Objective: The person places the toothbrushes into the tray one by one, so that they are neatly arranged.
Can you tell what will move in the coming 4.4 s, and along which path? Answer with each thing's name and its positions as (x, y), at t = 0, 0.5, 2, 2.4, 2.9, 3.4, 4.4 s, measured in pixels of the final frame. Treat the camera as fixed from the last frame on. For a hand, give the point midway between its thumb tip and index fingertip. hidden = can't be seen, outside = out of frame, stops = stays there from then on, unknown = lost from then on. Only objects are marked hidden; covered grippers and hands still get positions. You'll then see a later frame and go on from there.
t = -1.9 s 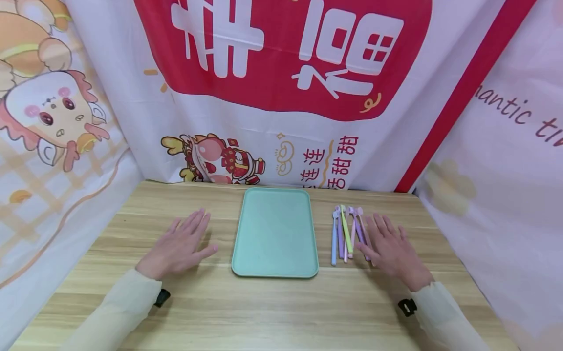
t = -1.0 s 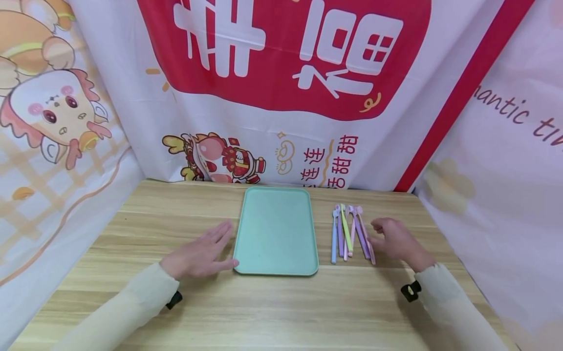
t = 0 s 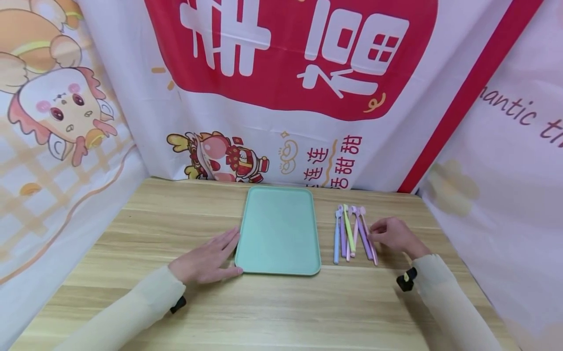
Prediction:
pink toothbrush: (369, 236) (369, 235) (369, 230) (360, 228) (342, 230) (322, 231) (280, 226)
right hand: (364, 234) (363, 235) (362, 229) (353, 226) (336, 228) (317, 229) (276, 224)

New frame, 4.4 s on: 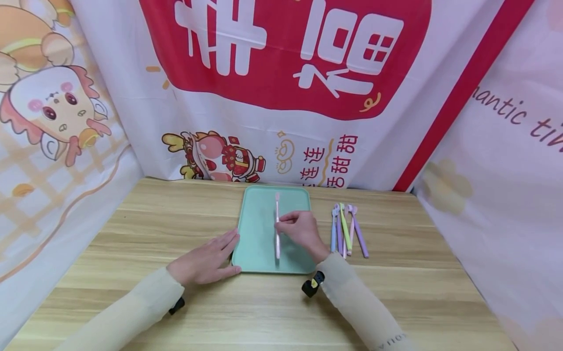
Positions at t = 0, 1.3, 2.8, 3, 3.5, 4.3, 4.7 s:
pink toothbrush: (277, 225) (251, 224) (248, 229) stops
right hand: (273, 223) (246, 222) (244, 225) (244, 225) (252, 225) (292, 232) (327, 228)

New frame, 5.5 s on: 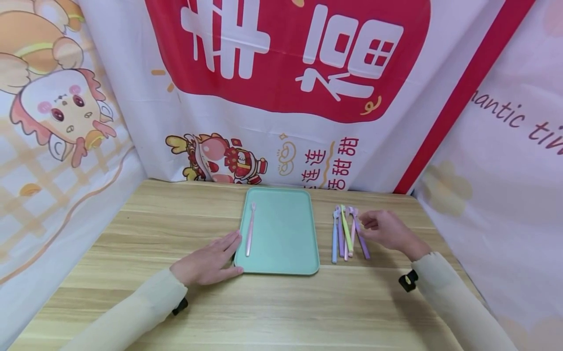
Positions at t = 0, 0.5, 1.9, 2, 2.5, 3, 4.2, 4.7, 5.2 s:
purple toothbrush: (360, 233) (360, 233) (360, 233) (360, 232) (362, 230) (360, 227) (342, 227) (328, 227) (311, 227)
right hand: (354, 227) (354, 232) (352, 232) (352, 232) (354, 230) (353, 227) (335, 227) (321, 227) (306, 226)

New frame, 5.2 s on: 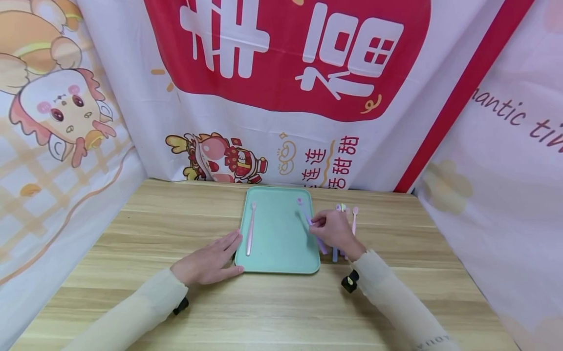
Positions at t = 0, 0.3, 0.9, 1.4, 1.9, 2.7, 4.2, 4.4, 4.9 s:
purple toothbrush: (311, 226) (301, 226) (283, 226) (270, 228) (265, 228) stops
right hand: (307, 226) (296, 225) (278, 224) (266, 226) (260, 225) (258, 226) (256, 230) (256, 230) (260, 225)

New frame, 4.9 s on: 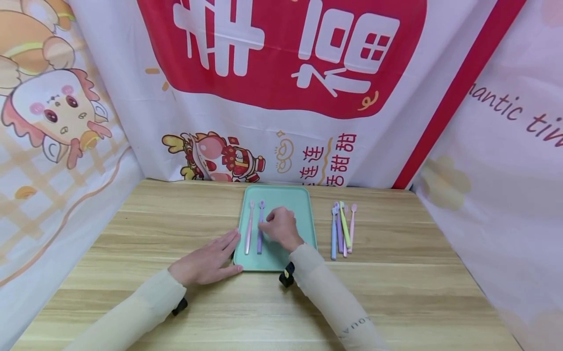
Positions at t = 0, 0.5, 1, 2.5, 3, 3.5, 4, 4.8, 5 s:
right hand: (258, 224) (268, 219) (305, 215) (349, 224) (346, 225) (345, 225) (346, 224) (347, 220) (347, 219)

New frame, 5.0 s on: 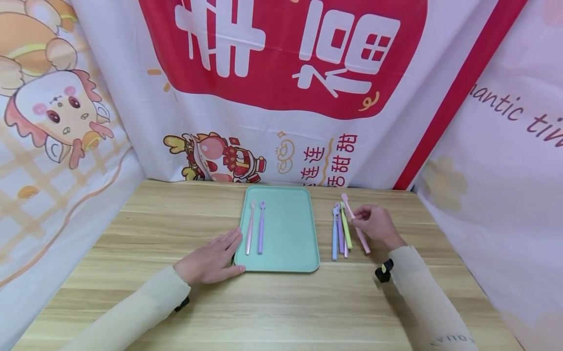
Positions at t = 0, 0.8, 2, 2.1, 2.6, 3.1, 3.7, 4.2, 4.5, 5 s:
pink toothbrush: (355, 223) (343, 219) (302, 221) (298, 222) (284, 223) (277, 224) (275, 224) stops
right hand: (348, 219) (333, 215) (294, 217) (291, 218) (277, 220) (272, 218) (270, 217) (268, 219) stops

